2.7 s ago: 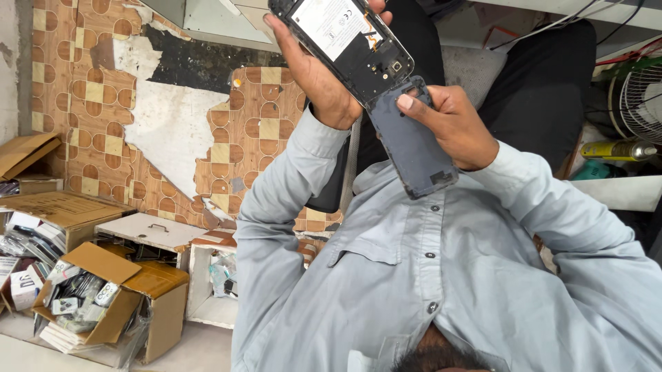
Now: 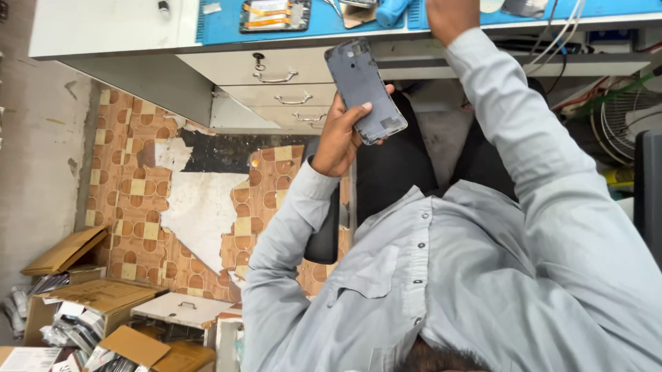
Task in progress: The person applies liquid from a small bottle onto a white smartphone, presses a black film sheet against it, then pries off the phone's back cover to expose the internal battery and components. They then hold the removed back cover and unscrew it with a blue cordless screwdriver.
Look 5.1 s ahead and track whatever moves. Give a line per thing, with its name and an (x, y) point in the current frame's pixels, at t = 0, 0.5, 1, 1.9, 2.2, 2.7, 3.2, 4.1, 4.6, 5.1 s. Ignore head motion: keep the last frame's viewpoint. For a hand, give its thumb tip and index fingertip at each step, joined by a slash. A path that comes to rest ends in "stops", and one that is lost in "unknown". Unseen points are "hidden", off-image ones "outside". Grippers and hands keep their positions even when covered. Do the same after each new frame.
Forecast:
dark gray phone back cover: (365, 91) (347, 94) (342, 105) (353, 116) (360, 120) (365, 122) (368, 124) (355, 123) (341, 123) (317, 122)
blue cordless screwdriver: (393, 10) (425, 44) (454, 75) (409, 164) (408, 165) (410, 172) (413, 173) (409, 172) (406, 174) (390, 188)
left hand: (373, 98)/(373, 68) (335, 88)/(362, 68) (298, 93)/(353, 75) (319, 92)/(368, 89) (328, 93)/(378, 96) (334, 92)/(385, 96) (337, 92)/(390, 100) (325, 92)/(374, 94) (300, 97)/(350, 97) (263, 116)/(326, 106)

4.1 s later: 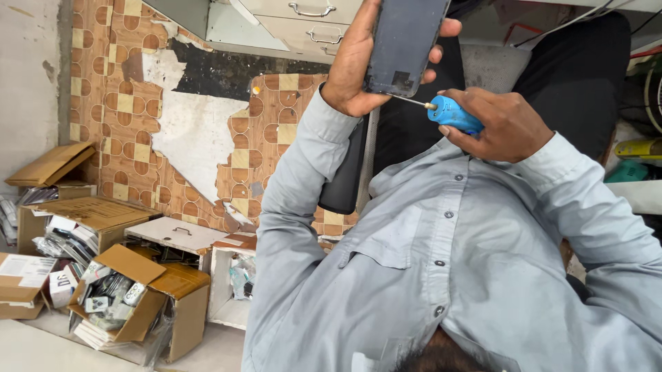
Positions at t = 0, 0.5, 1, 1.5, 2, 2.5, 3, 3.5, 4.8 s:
dark gray phone back cover: (405, 41) (390, 38) (367, 29) (388, 34) (416, 47) (401, 51) (404, 52) (385, 44) (366, 37)
blue cordless screwdriver: (454, 115) (450, 117) (427, 132) (435, 124) (456, 112) (456, 115) (444, 126) (435, 153) (429, 160)
left hand: outside/(439, 2) outside/(409, 1) (293, 12)/(384, 5) outside/(412, 8) outside/(444, 16) (365, 2)/(431, 17) outside/(437, 21) (314, 5)/(398, 17) (285, 15)/(381, 9)
right hand: (444, 130)/(443, 95) (439, 132)/(443, 98) (418, 145)/(414, 119) (424, 139)/(426, 102) (448, 132)/(451, 89) (446, 133)/(445, 87) (435, 143)/(426, 111) (430, 149)/(405, 142) (428, 148)/(393, 152)

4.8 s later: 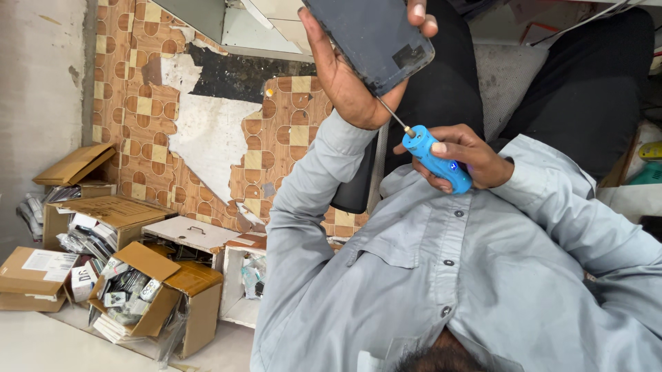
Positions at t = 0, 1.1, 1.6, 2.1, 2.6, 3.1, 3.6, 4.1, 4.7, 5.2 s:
dark gray phone back cover: (371, 37) (371, 38) (349, 30) (375, 42) (369, 38) (410, 62) (407, 64) (411, 66) (380, 50) (385, 49)
blue cordless screwdriver: (437, 159) (432, 158) (433, 158) (431, 159) (444, 136) (463, 119) (473, 115) (466, 122) (453, 127) (449, 130)
left hand: (294, 18)/(386, 10) (303, 35)/(397, 7) (294, 52)/(377, 7) (308, 33)/(400, 9) (306, 14)/(387, 2) (378, 10)/(442, 26) (378, 14)/(438, 28) (383, 14)/(447, 25) (314, 22)/(386, 11) (320, 11)/(389, 14)
right hand: (435, 146)/(401, 151) (431, 152)/(401, 145) (429, 154)/(406, 148) (427, 157)/(403, 148) (434, 148)/(435, 117) (456, 138)/(456, 92) (462, 135)/(462, 89) (456, 140)/(457, 96) (440, 138)/(446, 106) (437, 142)/(440, 108)

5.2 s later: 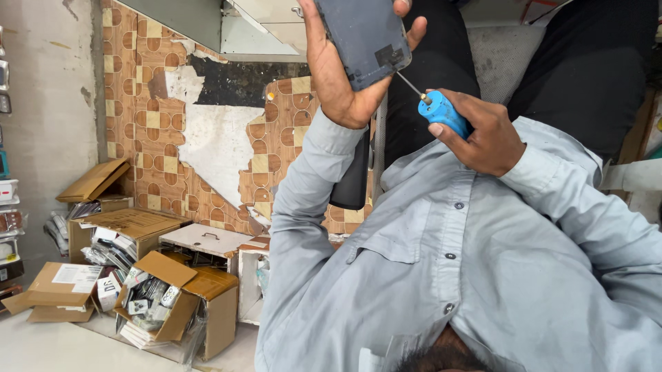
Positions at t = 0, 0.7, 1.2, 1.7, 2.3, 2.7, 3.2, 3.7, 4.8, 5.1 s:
dark gray phone back cover: (364, 35) (376, 35) (398, 60) (394, 52) (398, 49) (396, 49) (405, 57) (396, 52) stops
blue cordless screwdriver: (443, 115) (444, 116) (457, 109) (462, 108) (452, 112) (451, 112) (456, 113) (465, 110) (462, 109) (457, 110)
left hand: (295, 3)/outside outside (361, 8)/(423, 17) (357, 9)/(419, 22) outside/(429, 16) (356, 1)/(428, 16) (374, 6)/(437, 23) (360, 1)/(427, 12) stops
right hand: (431, 128)/(432, 93) (432, 131)/(434, 97) (449, 126)/(450, 83) (450, 125)/(447, 83) (441, 130)/(436, 90) (440, 133)/(435, 92) (448, 132)/(450, 92) (454, 127)/(451, 83) (451, 127)/(450, 83) (446, 129)/(446, 85)

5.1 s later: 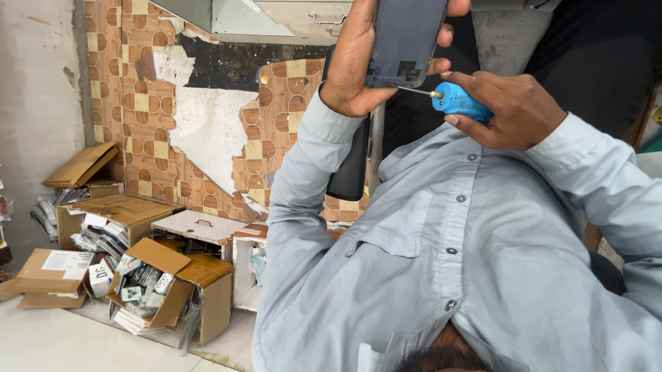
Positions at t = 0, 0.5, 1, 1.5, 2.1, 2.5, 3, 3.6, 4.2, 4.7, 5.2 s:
dark gray phone back cover: (405, 37) (408, 38) (401, 37) (402, 33) (474, 118) (443, 115) (412, 192) (428, 191) (433, 188) stops
blue cordless screwdriver: (460, 102) (453, 107) (476, 102) (488, 94) (593, 55) (501, 138) (544, 202) (559, 189) (600, 180) (579, 188) (583, 189)
left hand: outside outside outside outside (465, 123)/(475, 95) (457, 92)/(468, 63) (432, 169)/(452, 146) (450, 170)/(479, 144) (460, 164)/(474, 153) (469, 164)/(487, 154) (468, 160)/(485, 151)
right hand: (449, 121)/(451, 75) (441, 126)/(437, 82) (464, 118)/(464, 72) (470, 110)/(482, 72) (522, 105)/(537, 78) (468, 138)/(482, 125) (528, 217)/(533, 163) (544, 204)/(553, 148) (573, 195)/(583, 134) (570, 208)/(566, 144) (569, 210)/(564, 145)

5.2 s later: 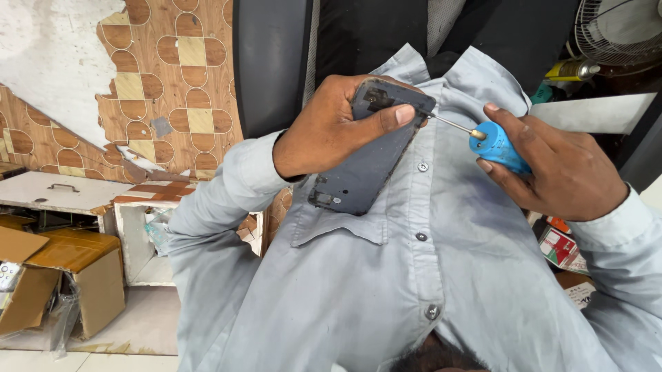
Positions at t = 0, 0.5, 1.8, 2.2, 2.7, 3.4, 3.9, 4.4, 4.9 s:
right hand: (483, 167)/(490, 102) (481, 168)/(487, 103) (480, 169)/(484, 105) (487, 174)/(490, 107) stops

